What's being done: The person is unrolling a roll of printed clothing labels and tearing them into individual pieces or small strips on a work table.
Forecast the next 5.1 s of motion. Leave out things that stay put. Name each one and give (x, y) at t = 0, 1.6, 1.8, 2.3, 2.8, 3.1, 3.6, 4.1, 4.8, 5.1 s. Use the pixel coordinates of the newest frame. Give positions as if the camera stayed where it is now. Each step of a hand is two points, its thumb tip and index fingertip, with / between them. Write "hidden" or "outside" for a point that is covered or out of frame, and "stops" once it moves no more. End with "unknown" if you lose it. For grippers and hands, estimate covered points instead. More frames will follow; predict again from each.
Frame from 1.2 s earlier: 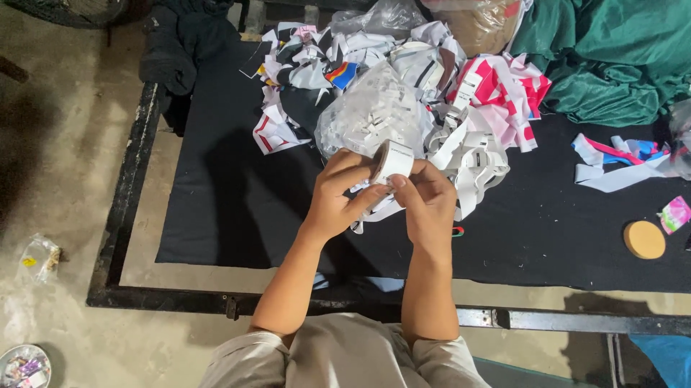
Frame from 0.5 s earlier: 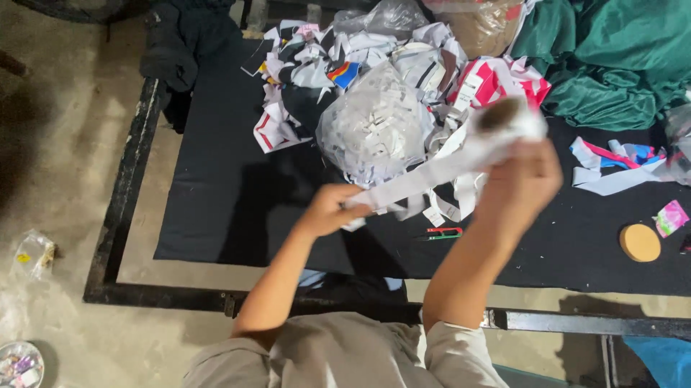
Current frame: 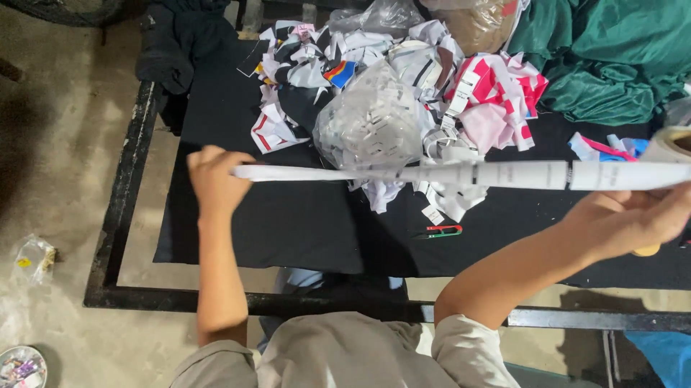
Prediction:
roll of white printed labels: (672, 151) (603, 156) (599, 157) (600, 159) (599, 157) (600, 153) (574, 147) (427, 144) (399, 153) (399, 153)
tangled strip of white printed labels: (448, 172) (414, 180) (411, 186) (426, 178) (372, 110) (301, 102) (300, 109) (280, 137) stops
left hand: (246, 168)/(252, 161) (289, 149)/(309, 143) (311, 210)/(328, 186) (409, 180)/(408, 179) (362, 40)/(360, 22) (347, 46)/(337, 12) (291, 82)/(280, 28) (402, 171)/(404, 137) (390, 177)/(397, 162) (391, 177)/(398, 166)
right hand: (685, 190)/outside (611, 176)/(602, 173) (610, 173)/(600, 163) (610, 183)/(592, 185) (609, 178)/(594, 169) (610, 175)/(588, 173) (583, 166)/(573, 159) (436, 155)/(437, 158) (398, 162)/(396, 161) (396, 164)/(396, 162)

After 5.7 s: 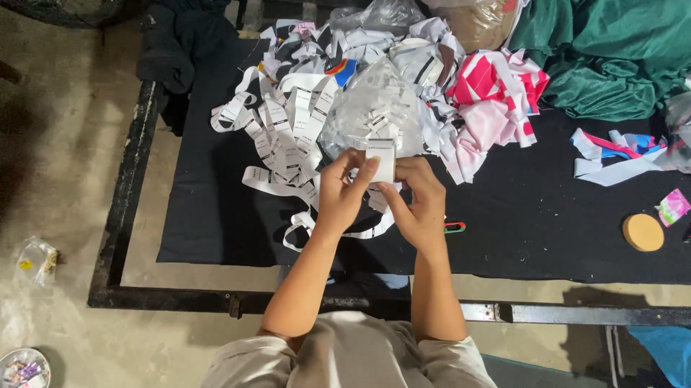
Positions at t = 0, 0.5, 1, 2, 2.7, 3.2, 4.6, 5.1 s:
roll of white printed labels: (380, 161) (381, 168) (382, 160) (386, 155) (390, 151) (385, 154) (390, 155) (399, 154)
left hand: (381, 164)/(372, 177) (390, 171)/(374, 182) (393, 164)/(380, 168) (386, 167)/(389, 158) (394, 165)/(385, 158) (388, 157)/(381, 159) (378, 160)/(386, 162) (394, 170)/(389, 167)
right hand: (379, 180)/(382, 176) (377, 188)/(378, 183) (382, 180)/(381, 167) (382, 176)/(385, 169) (384, 173)/(385, 166) (378, 176)/(384, 165) (390, 175)/(383, 173) (412, 163)/(401, 177)

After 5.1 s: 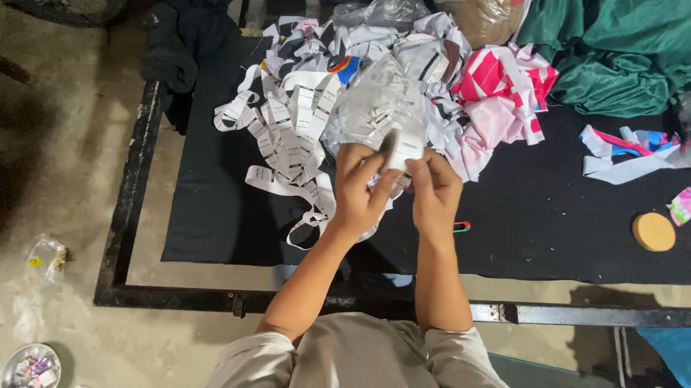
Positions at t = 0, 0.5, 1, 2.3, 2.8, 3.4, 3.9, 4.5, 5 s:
roll of white printed labels: (402, 153) (376, 153) (366, 187) (309, 162) (334, 165) (325, 163) (331, 167) (355, 186) (347, 182)
left hand: (397, 169)/(391, 167) (373, 153)/(372, 166) (377, 191)/(383, 174) (338, 192)/(327, 150) (290, 142)/(331, 147) (284, 141)/(322, 147) (291, 146)/(330, 150) (371, 166)/(364, 175) (337, 151)/(353, 171)
right hand: (415, 162)/(404, 176) (370, 172)/(379, 165) (371, 201)/(369, 193) (384, 186)/(385, 190) (358, 182)/(358, 184) (368, 184)/(367, 186) (352, 179)/(355, 161) (368, 195)/(362, 184) (371, 194)/(371, 192)

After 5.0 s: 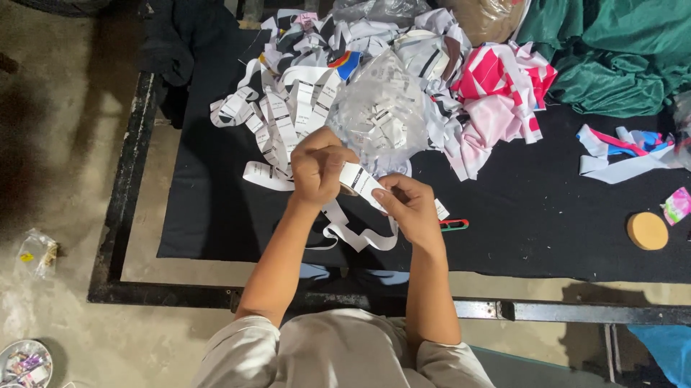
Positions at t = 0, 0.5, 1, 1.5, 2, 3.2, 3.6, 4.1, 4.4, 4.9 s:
roll of white printed labels: (349, 178) (355, 178) (343, 172) (362, 179) (237, 123) (347, 165) (359, 184) (357, 200) (357, 204) (355, 191)
left hand: (340, 147)/(356, 167) (340, 147)/(361, 162) (330, 146)/(350, 165) (387, 180)/(381, 174) (178, 100)/(239, 112) (315, 109)/(352, 148) (327, 128)/(364, 167) (338, 167)/(365, 185) (327, 172)/(365, 191) (312, 156)/(357, 174)
right hand: (372, 191)/(372, 188) (370, 185)/(363, 177) (365, 186)/(367, 175) (368, 181)/(364, 179) (426, 197)/(426, 180) (375, 187)/(381, 156) (368, 195)/(367, 183) (362, 210)/(365, 188) (369, 215)/(369, 192) (372, 196)/(369, 179)

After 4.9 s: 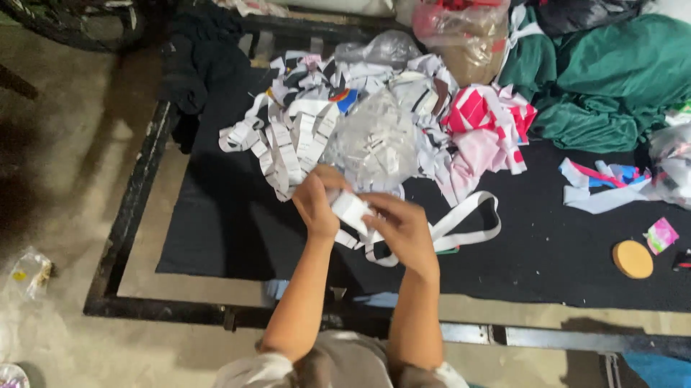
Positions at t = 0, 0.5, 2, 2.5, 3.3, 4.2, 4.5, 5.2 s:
roll of white printed labels: (348, 208) (344, 204) (337, 202) (317, 202) (338, 193) (310, 197) (307, 202) (358, 202)
left hand: (309, 175)/(350, 193) (292, 175)/(338, 190) (287, 188)/(339, 191) (270, 193)/(321, 190) (301, 168)/(332, 179) (268, 176)/(310, 187) (263, 177)/(307, 195) (332, 173)/(362, 180)
right hand: (364, 214)/(361, 198) (369, 200)/(366, 189) (353, 209)/(348, 200) (364, 210)/(362, 213) (353, 199)/(358, 205) (351, 212)/(354, 210) (353, 216)/(355, 215) (373, 211)/(367, 201)

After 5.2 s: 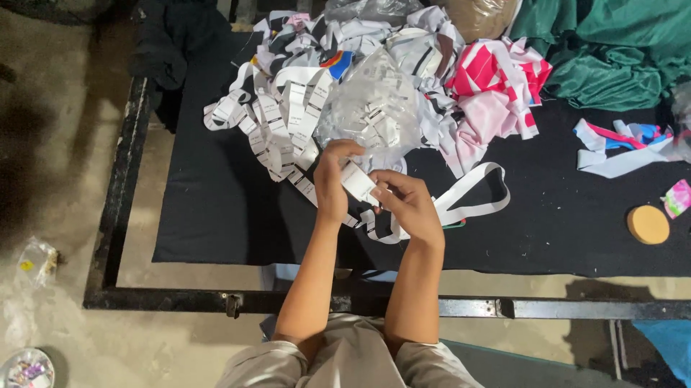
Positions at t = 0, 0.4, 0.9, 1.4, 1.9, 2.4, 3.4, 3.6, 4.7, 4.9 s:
roll of white printed labels: (356, 181) (353, 192) (334, 185) (315, 184) (336, 182) (348, 191) (341, 189) (342, 187) (356, 184) (368, 185)
left hand: (327, 151)/(360, 157) (332, 172)/(362, 185) (289, 155)/(337, 176) (263, 162)/(316, 178) (303, 150)/(334, 166) (306, 182)/(351, 175) (290, 159)/(344, 174) (295, 146)/(349, 171) (314, 139)/(368, 170) (321, 142)/(375, 156)
right hand: (373, 190)/(366, 179) (368, 194)/(362, 181) (359, 193)/(359, 181) (359, 197)/(359, 194) (358, 191)/(355, 178) (370, 201)/(366, 188) (356, 200)/(357, 184) (356, 199)/(353, 187) (359, 208)/(362, 191) (367, 209)/(373, 195)

